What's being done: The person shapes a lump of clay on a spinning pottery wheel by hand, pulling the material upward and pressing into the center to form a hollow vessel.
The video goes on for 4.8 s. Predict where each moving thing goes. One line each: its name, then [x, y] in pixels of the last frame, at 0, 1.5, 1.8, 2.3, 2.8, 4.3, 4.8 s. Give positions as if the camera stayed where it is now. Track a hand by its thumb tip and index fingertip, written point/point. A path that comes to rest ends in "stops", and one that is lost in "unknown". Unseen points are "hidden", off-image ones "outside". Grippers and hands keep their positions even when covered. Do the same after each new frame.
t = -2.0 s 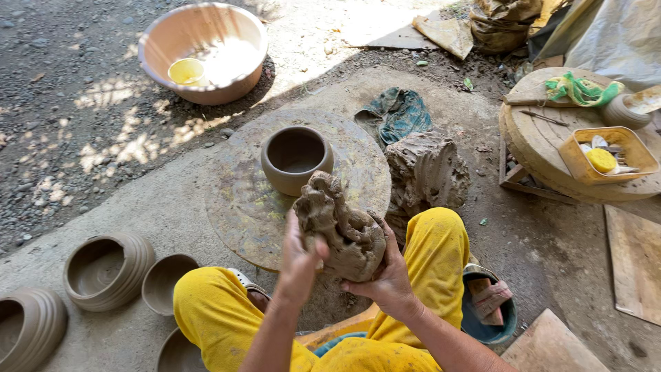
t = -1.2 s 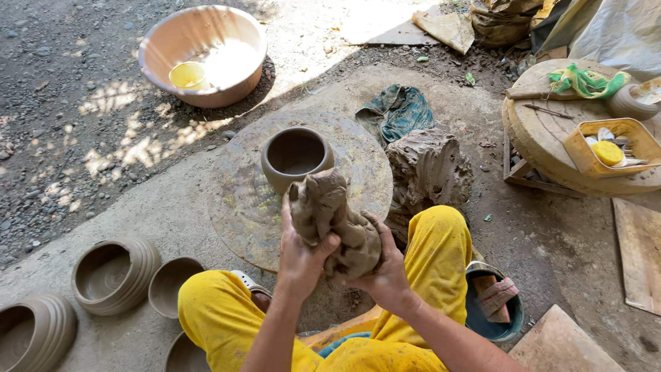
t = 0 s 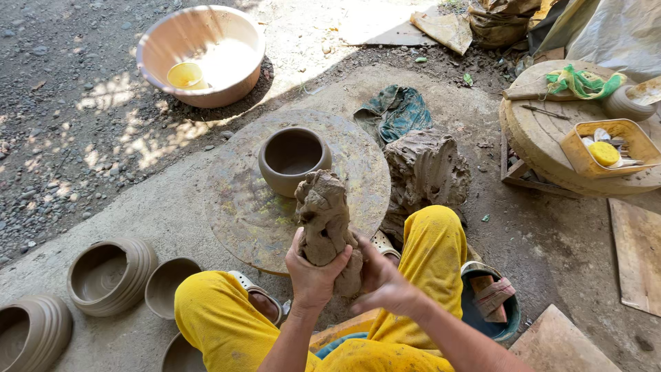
lump of wet clay (thick coil): [327, 229] [352, 233] [372, 235] [377, 245] [370, 238] [371, 200] [343, 215]
left hand: [351, 249]/[329, 226] [364, 271]/[334, 249] [367, 278]/[343, 251] [380, 285]/[353, 256] [390, 301]/[372, 262] [380, 281]/[349, 225] [358, 300]/[365, 245]
right hand: [354, 308]/[348, 229] [384, 261]/[404, 174] [369, 216]/[382, 180] [372, 218]/[376, 191] [376, 256]/[351, 213] [380, 183]/[367, 147] [342, 238]/[321, 168]

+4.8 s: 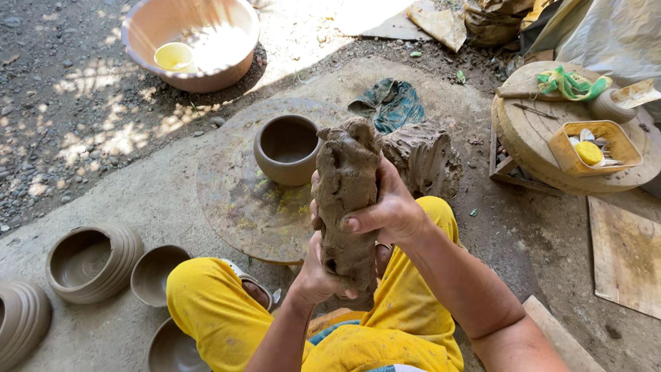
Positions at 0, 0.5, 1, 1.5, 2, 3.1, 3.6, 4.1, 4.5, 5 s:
lump of wet clay (thick coil): [347, 207] [367, 194] [354, 186] [335, 203] [361, 182] [394, 154] [356, 135] [358, 141] [358, 139] [359, 134]
smooth round clay pot: [287, 149] [287, 149] [287, 149] [287, 149] [287, 149] [287, 149] [287, 149] [287, 149] [287, 149] [297, 139]
left hand: [358, 291]/[365, 237] [373, 296]/[373, 233] [349, 262]/[315, 223] [375, 277]/[358, 229] [388, 284]/[368, 222] [357, 248]/[336, 188] [296, 187]/[301, 157] [293, 172]/[292, 166] [300, 187]/[288, 146] [303, 190]/[313, 125]
right hand: [349, 229]/[328, 158] [377, 208]/[344, 148] [342, 204]/[369, 96] [321, 229]/[313, 155] [349, 183]/[353, 110] [407, 112]/[437, 71] [385, 97]/[407, 77] [394, 112]/[412, 94] [393, 109]/[411, 88] [389, 113]/[406, 81]

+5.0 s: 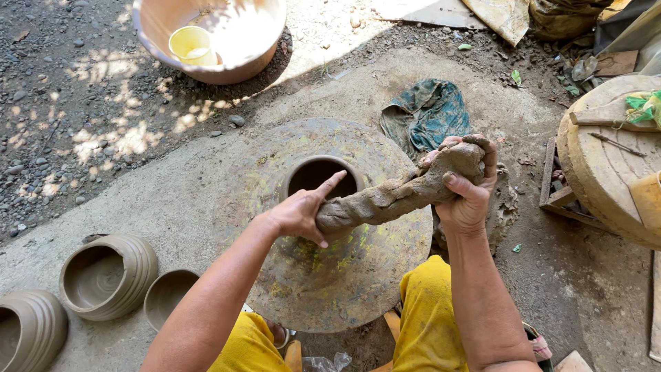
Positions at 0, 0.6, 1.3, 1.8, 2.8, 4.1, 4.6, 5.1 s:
lump of wet clay (thick coil): [401, 193] [401, 186] [395, 164] [390, 149] [377, 167] [376, 183] [370, 188] [369, 187]
left hand: [325, 248]/[341, 165] [336, 247]/[345, 175] [345, 236]/[342, 157] [359, 224]/[346, 151] [281, 269]/[243, 266] [337, 246]/[353, 164] [338, 245]/[350, 158] [338, 243]/[354, 154]
right hand: [446, 179]/[475, 138] [447, 164]/[469, 127] [425, 127]/[445, 94] [411, 110]/[428, 80] [412, 117]/[430, 86] [396, 149]/[415, 122] [390, 152]/[407, 128] [393, 158]/[409, 137]

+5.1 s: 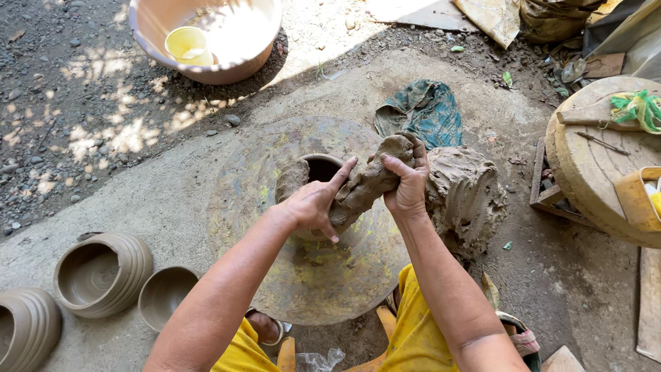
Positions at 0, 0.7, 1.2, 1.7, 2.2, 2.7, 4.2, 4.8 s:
lump of wet clay (thick coil): [364, 186] [363, 184] [359, 184] [344, 197] [342, 198] [344, 193] [331, 185] [320, 184]
left hand: [333, 241]/[349, 154] [344, 241]/[345, 158] [352, 236]/[342, 149] [297, 213]/[258, 198] [259, 243]/[233, 235] [331, 252]/[350, 166] [341, 242]/[339, 150] [346, 232]/[329, 149]
right hand: [386, 158]/[401, 137] [381, 156]/[395, 139] [374, 151]/[386, 136] [371, 148]/[385, 133] [405, 143]/[394, 136] [377, 156]/[379, 155] [359, 153]/[361, 156] [359, 155]/[359, 157]

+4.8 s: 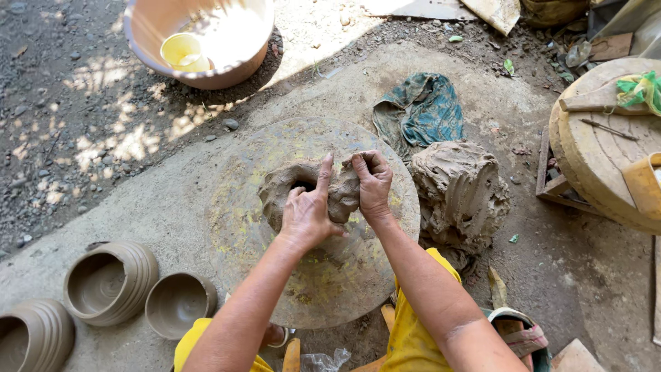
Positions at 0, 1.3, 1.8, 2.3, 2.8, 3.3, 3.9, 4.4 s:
left hand: [343, 235]/[322, 152] [340, 233]/[320, 159] [339, 237]/[328, 155] [340, 243]/[332, 155] [340, 236]/[321, 157] [339, 234]/[322, 158] [338, 233]/[320, 153] [327, 246]/[338, 159]
right hand: [353, 156]/[354, 158] [351, 201]/[346, 195] [464, 143]/[493, 124] [360, 170]/[377, 149] [362, 189]/[381, 169] [361, 211]/[385, 192] [345, 159]/[330, 156] [351, 166]/[336, 164]

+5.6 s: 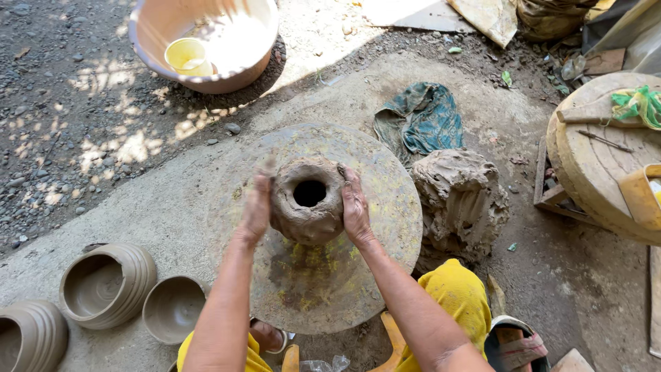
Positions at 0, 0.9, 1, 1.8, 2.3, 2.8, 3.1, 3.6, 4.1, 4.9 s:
left hand: [256, 175]/[264, 154] [340, 224]/[338, 180] [340, 219]/[338, 174] [343, 203]/[338, 166] [350, 190]/[328, 155] [336, 211]/[337, 177] [343, 202]/[333, 166] [349, 216]/[341, 170] [338, 209]/[333, 177] [331, 223]/[338, 192]
right hand: [347, 184]/[349, 165] [367, 233]/[388, 217] [369, 228]/[386, 212] [361, 211]/[355, 202] [319, 292]/[316, 272] [374, 194]/[368, 181] [366, 205]/[362, 195] [321, 301]/[322, 298] [366, 198]/[360, 184] [356, 244]/[353, 250]

